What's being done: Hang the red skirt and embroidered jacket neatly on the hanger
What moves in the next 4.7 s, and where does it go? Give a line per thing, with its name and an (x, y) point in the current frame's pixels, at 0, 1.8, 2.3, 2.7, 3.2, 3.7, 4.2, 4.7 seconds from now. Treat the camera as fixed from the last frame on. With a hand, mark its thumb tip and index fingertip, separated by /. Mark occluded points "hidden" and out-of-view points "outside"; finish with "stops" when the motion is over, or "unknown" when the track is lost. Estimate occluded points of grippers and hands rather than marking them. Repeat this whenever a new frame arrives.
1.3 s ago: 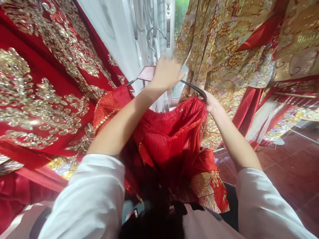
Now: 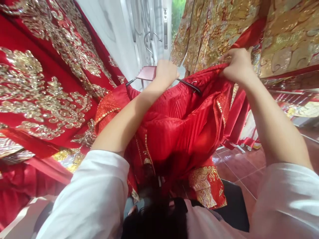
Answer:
red pleated skirt with gold trim: (172, 133) (159, 135) (159, 133) (159, 132) (160, 132) (152, 128) (157, 127) (160, 127)
left hand: (176, 72)/(174, 74) (128, 76)/(121, 87) (129, 88)/(129, 91) (129, 115)/(117, 91) (115, 99)/(114, 104) (85, 75)/(80, 87) (123, 97)/(121, 94) (126, 83)/(116, 93)
right hand: (221, 73)/(219, 66) (164, 79)/(170, 84) (188, 86)/(183, 85) (179, 79)/(177, 77) (153, 76)/(161, 77) (150, 74)/(160, 78) (155, 75)/(164, 78) (170, 77)/(174, 85)

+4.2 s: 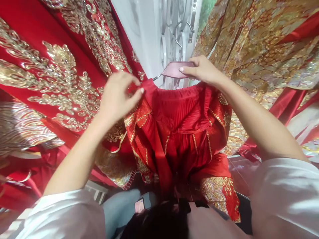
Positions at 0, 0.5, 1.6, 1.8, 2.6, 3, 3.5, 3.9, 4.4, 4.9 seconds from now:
red pleated skirt with gold trim: (177, 129) (178, 129) (179, 129) (179, 133) (180, 129) (177, 124) (176, 124) (178, 123) (179, 122) (181, 123)
left hand: (145, 94)/(143, 91) (148, 79)/(138, 89) (149, 86)/(144, 92) (148, 80)/(142, 90) (152, 83)/(148, 80) (166, 145)/(167, 140) (176, 142)/(173, 137) (174, 148)/(174, 149) (174, 159)/(176, 162) (175, 160)/(176, 160)
right hand: (180, 71)/(190, 75) (197, 74)/(200, 83) (215, 83)/(216, 87) (211, 78)/(213, 85) (212, 79)/(212, 85) (174, 139)/(177, 138) (175, 151)/(174, 154) (176, 154)/(174, 154) (177, 158)/(177, 159) (177, 159)/(179, 163)

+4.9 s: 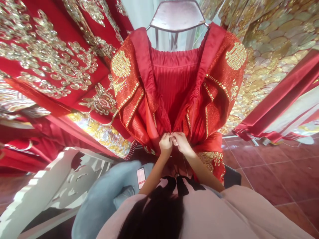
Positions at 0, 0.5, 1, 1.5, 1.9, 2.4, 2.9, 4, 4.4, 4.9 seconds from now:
red pleated skirt with gold trim: (177, 100) (174, 101) (173, 102) (173, 101) (174, 105) (177, 104) (175, 105) (175, 109) stops
left hand: (170, 136)/(171, 137) (172, 131)/(172, 134) (171, 133)/(170, 138) (171, 135)/(169, 141) (165, 129)/(165, 130) (181, 110)/(181, 110) (169, 113)/(171, 121) (131, 69)/(116, 70) (140, 92)/(142, 92) (163, 58)/(163, 69)
right hand: (171, 134)/(172, 138) (172, 95)/(171, 99) (169, 99)/(170, 106) (171, 104)/(171, 105) (172, 130)/(173, 133) (179, 131)/(179, 134) (174, 112)/(173, 111) (239, 70)/(242, 67) (214, 72)/(208, 68) (180, 89)/(179, 91)

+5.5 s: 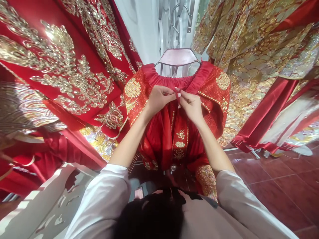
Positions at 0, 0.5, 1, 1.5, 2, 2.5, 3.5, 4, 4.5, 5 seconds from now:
red pleated skirt with gold trim: (175, 119) (175, 119) (179, 119) (183, 124) (184, 123) (179, 121) (176, 118) (175, 114) (175, 108) (175, 108)
red jacket with gold embroidery: (204, 178) (204, 178) (204, 178) (204, 178) (204, 178) (204, 178) (204, 178) (204, 178) (213, 178) (204, 170)
left hand: (182, 96)/(175, 101) (175, 100)/(174, 101) (170, 93)/(171, 94) (170, 91)/(166, 97) (160, 83)/(159, 74) (146, 81)/(140, 82) (147, 69)/(146, 72) (141, 81)/(137, 79) (208, 179)/(205, 176) (180, 152)/(179, 147)
right hand: (177, 96)/(172, 94) (178, 97)/(175, 100) (192, 91)/(192, 94) (192, 87)/(194, 88) (216, 82)/(216, 74) (225, 86)/(223, 79) (217, 69)/(210, 75) (226, 73)/(218, 80) (209, 160)/(208, 156) (218, 170)/(217, 156)

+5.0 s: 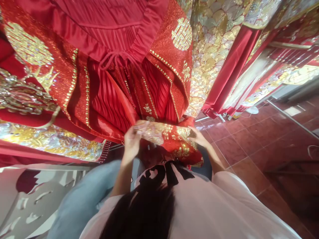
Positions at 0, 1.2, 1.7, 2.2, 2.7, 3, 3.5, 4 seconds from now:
red jacket with gold embroidery: (172, 141) (138, 143) (113, 145) (38, 142) (87, 120) (46, 117) (72, 106) (99, 100)
left hand: (141, 130)/(142, 125) (128, 141)/(105, 114) (78, 122)/(50, 115) outside (59, 104)/(67, 110) outside/(16, 85) (48, 16)/(68, 34) (94, 12)/(96, 28)
right hand: (188, 138)/(187, 126) (134, 122)/(131, 125) (132, 132)/(138, 131) (107, 121)/(114, 120) (25, 56)/(36, 61) (18, 43)/(36, 44) outside/(50, 28) (79, 20)/(113, 46)

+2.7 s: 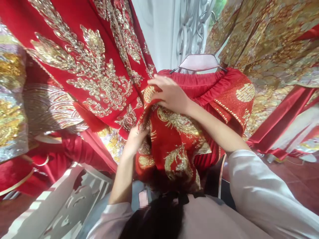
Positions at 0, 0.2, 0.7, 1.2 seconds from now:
red jacket with gold embroidery: (172, 143) (148, 136) (163, 132) (182, 129)
left hand: (151, 127)/(149, 131) (136, 113)/(137, 114) (165, 82)/(166, 88) (187, 79)/(182, 85)
right hand: (153, 101)/(152, 103) (149, 94)/(151, 93) (173, 84)/(176, 91) (189, 87)/(194, 96)

